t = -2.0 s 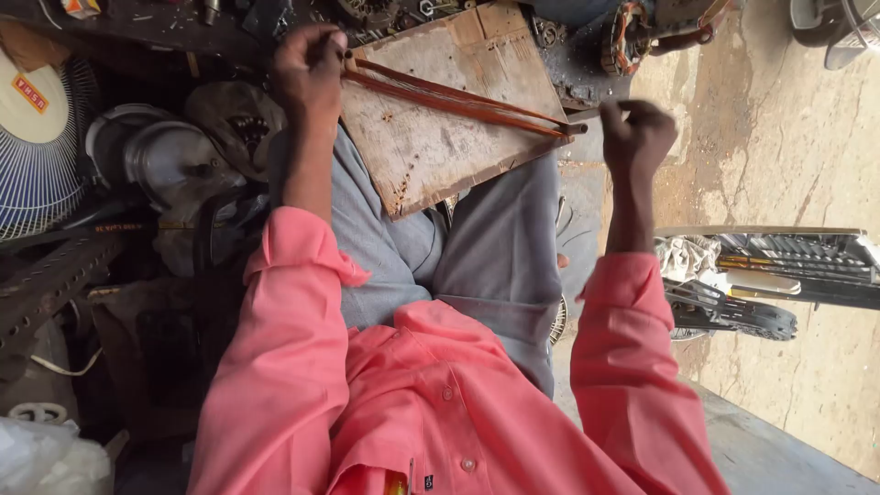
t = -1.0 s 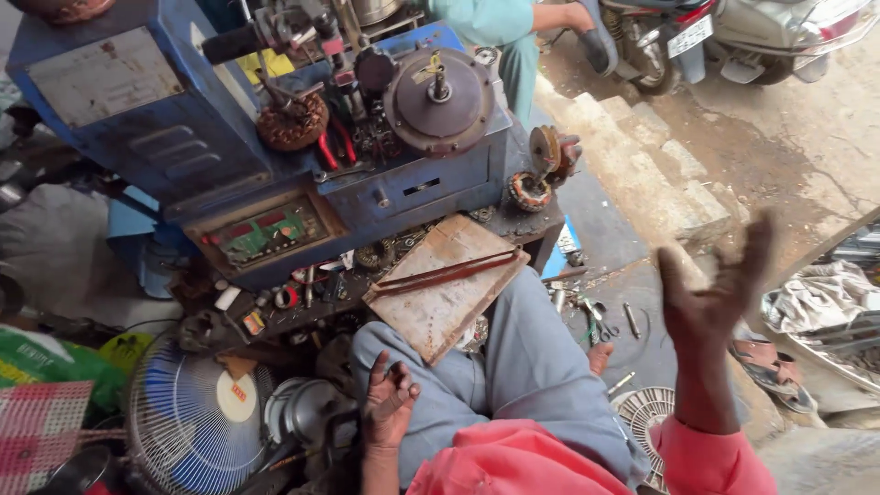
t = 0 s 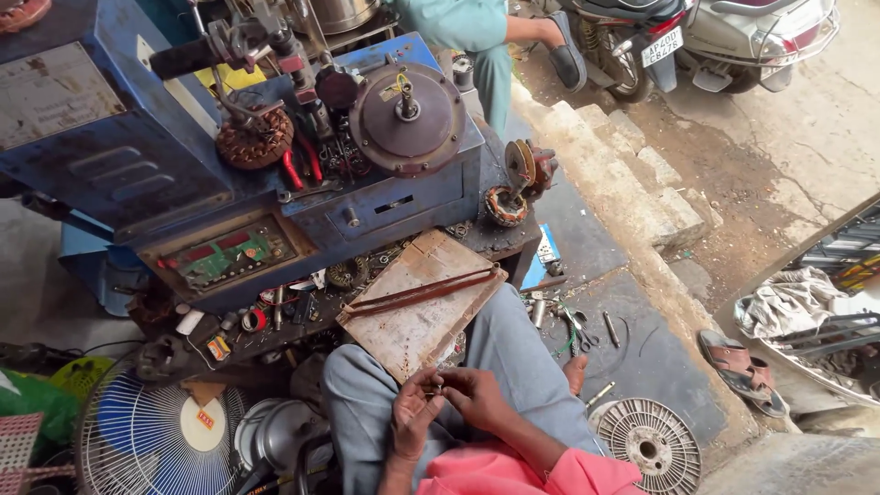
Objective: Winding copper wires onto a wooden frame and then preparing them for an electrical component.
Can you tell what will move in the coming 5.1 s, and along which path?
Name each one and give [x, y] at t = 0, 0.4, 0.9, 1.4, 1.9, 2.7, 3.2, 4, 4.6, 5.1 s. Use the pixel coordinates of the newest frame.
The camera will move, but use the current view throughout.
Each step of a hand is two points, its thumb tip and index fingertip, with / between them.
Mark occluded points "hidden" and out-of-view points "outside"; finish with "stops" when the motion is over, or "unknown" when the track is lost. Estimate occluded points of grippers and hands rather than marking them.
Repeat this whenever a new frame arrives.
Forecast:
left hand: [438, 397]/[433, 369] [447, 407]/[439, 372] [451, 413]/[434, 370] [425, 412]/[420, 382] [436, 410]/[425, 375] [443, 416]/[426, 372] [429, 405]/[422, 374] [431, 410]/[422, 375] [347, 414]/[343, 366] outside
right hand: [446, 391]/[439, 376] [444, 399]/[438, 377] [443, 412]/[435, 374] [453, 391]/[447, 377] [444, 405]/[438, 388] [441, 409]/[436, 383] [454, 395]/[446, 385] [443, 387]/[440, 377] [446, 380]/[441, 374] [449, 381]/[447, 374]

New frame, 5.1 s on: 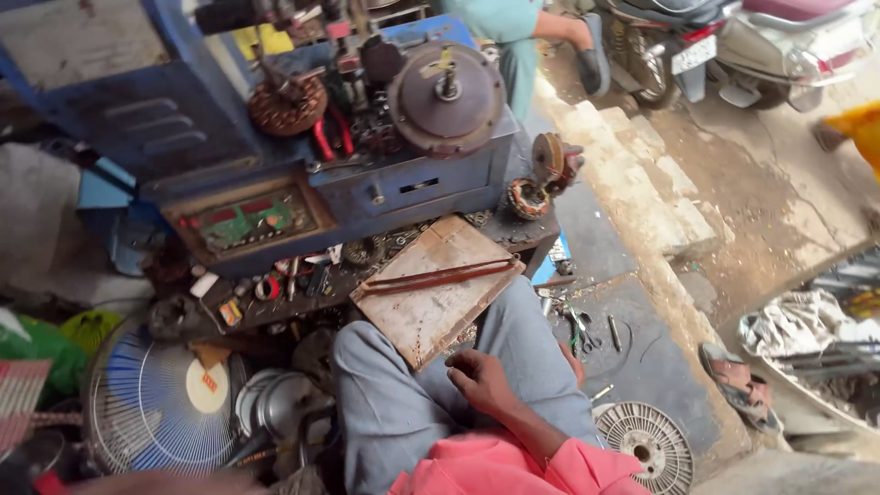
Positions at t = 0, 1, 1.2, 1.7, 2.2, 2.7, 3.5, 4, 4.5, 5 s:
left hand: outside/[309, 471] [440, 385]/[460, 381] [440, 385]/[459, 380] [442, 389]/[451, 360] [444, 403]/[456, 360] [446, 401]/[462, 365] [445, 400]/[462, 364] [447, 397]/[463, 364] stops
right hand: [452, 371]/[451, 364] [442, 389]/[440, 375] [441, 389]/[441, 373] [445, 385]/[440, 367] [443, 383]/[433, 376] [442, 377]/[431, 379] [443, 374]/[431, 379] [443, 372]/[432, 381] [444, 369]/[433, 382] [444, 366]/[438, 386]

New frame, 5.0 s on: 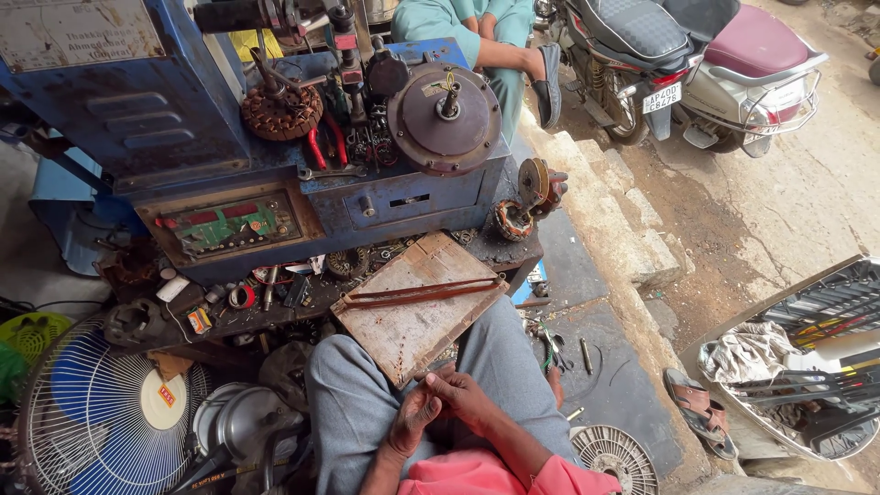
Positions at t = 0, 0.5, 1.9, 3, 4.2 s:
right hand: [433, 374]/[425, 395] [433, 374]/[427, 396] [432, 373]/[422, 388] [434, 373]/[423, 390] [427, 379]/[413, 377]

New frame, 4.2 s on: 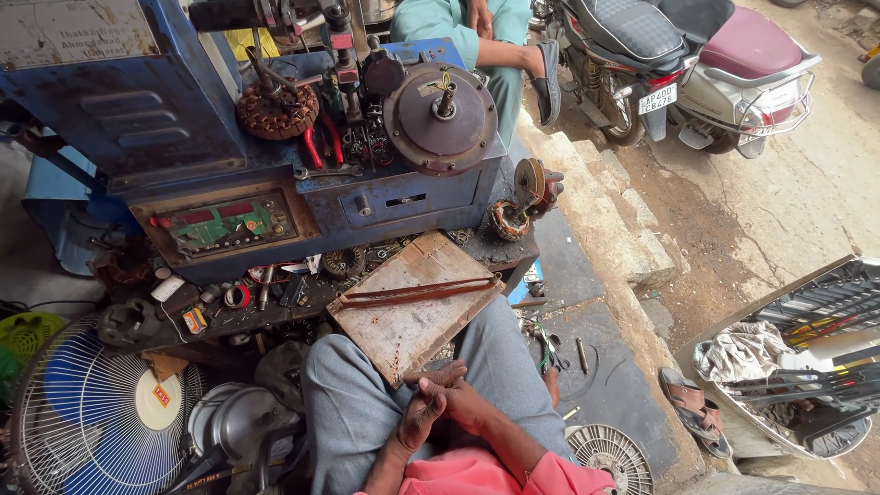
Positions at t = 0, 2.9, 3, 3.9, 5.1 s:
right hand: [424, 381]/[409, 379] [414, 390]/[404, 380] [414, 391]/[402, 381] [426, 399]/[420, 362] [476, 288]/[480, 297]

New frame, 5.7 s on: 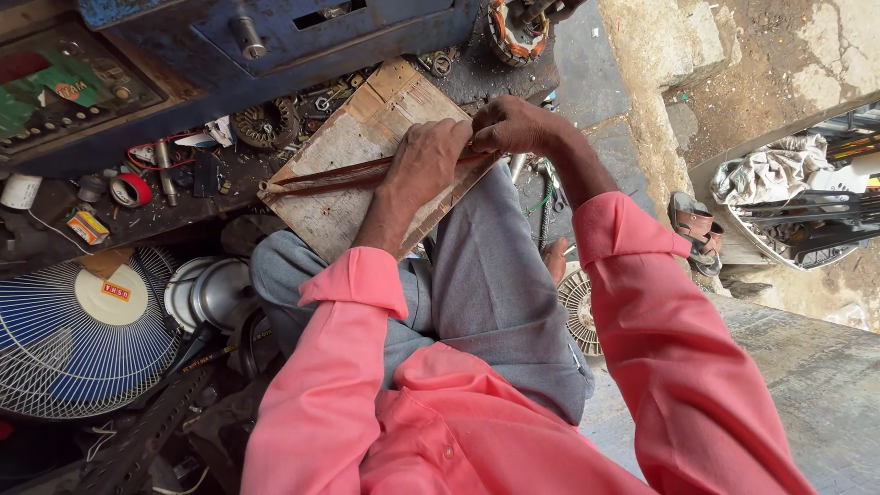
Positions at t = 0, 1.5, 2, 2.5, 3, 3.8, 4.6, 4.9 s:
copper wire coil: [378, 172] [382, 182] [383, 181] [381, 183] stops
right hand: [475, 146]/[478, 146] [492, 149]/[500, 135] [492, 145]/[494, 134] [490, 146]/[491, 135] [488, 160]/[493, 145] [482, 159]/[485, 147] [489, 159]/[493, 154] [481, 177]/[484, 156]

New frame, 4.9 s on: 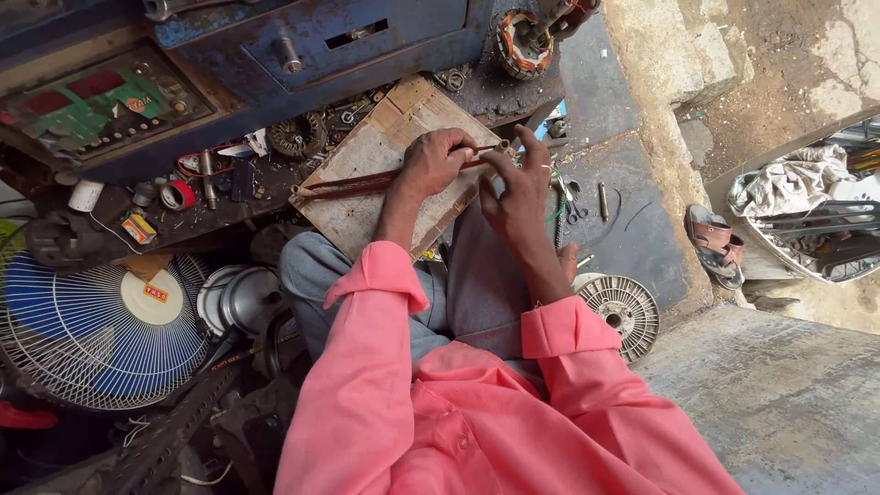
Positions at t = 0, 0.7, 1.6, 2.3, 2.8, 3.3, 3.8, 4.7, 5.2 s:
right hand: [491, 172]/[493, 152] [493, 183]/[481, 157] [487, 176]/[473, 156] [491, 174]/[481, 161] [485, 174]/[476, 160] [476, 166]/[474, 158] [482, 164]/[477, 160] [490, 135]/[490, 140] [486, 154]/[488, 150]

